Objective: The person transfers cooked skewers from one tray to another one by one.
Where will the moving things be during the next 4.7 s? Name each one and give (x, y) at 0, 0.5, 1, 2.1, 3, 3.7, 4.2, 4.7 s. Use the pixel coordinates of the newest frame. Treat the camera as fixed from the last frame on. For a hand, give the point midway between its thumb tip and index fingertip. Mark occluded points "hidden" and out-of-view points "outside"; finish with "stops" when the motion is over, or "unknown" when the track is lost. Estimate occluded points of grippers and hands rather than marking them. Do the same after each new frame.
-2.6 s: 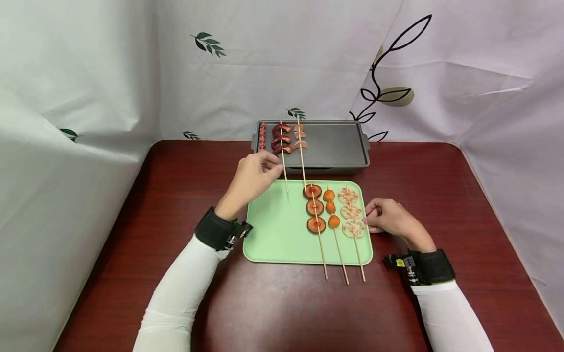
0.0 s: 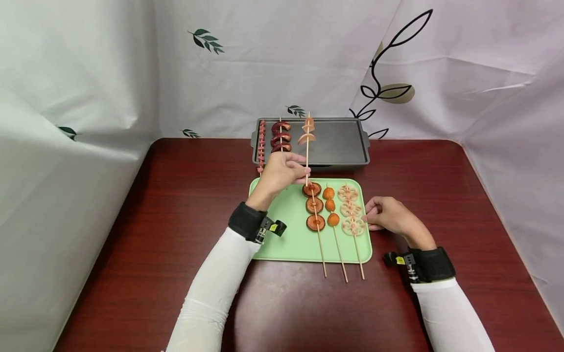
shrimp skewer: (308, 143) (305, 141) (303, 149) (305, 186) (299, 211) (297, 216) stops
left hand: (310, 165) (307, 170) (304, 184) (306, 226) (302, 248) (299, 251) (298, 245) (292, 220)

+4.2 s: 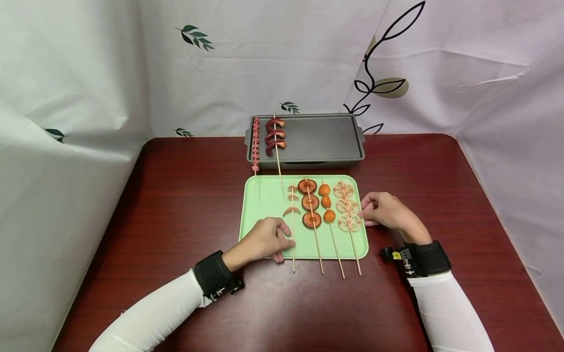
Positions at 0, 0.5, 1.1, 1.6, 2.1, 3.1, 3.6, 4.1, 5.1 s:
dark octopus tentacle skewer: (277, 146) (277, 146) (277, 146) (277, 146) (277, 145) (279, 145) (280, 148) (284, 164) (287, 193)
left hand: (294, 243) (287, 219) (274, 172) (281, 169) (284, 169) (282, 172) (284, 179) (286, 198) (286, 231)

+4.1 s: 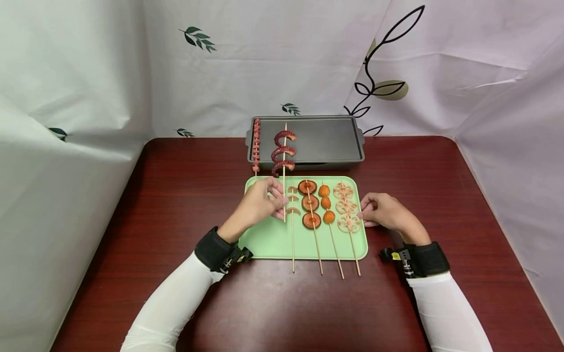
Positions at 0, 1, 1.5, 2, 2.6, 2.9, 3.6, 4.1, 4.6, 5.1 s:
dark octopus tentacle skewer: (285, 164) (288, 193) (281, 205) (276, 206) stops
left hand: (286, 198) (286, 231) (281, 244) (277, 244) (278, 243) (279, 245) (268, 223) (259, 196) (254, 181) (255, 179)

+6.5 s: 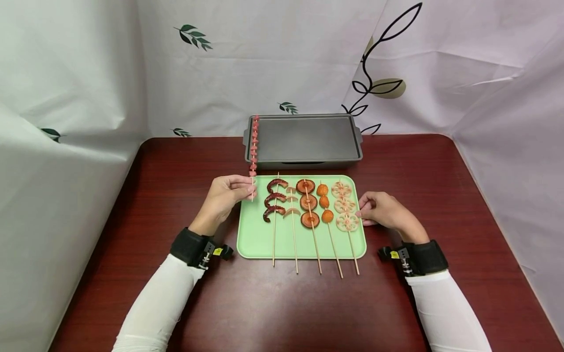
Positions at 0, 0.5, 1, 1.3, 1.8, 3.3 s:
red meat skewer: (254, 154) (256, 163) (257, 177) (254, 184) (252, 197) hidden
left hand: (254, 185) (255, 199) (253, 215) (249, 224) (247, 239) unknown

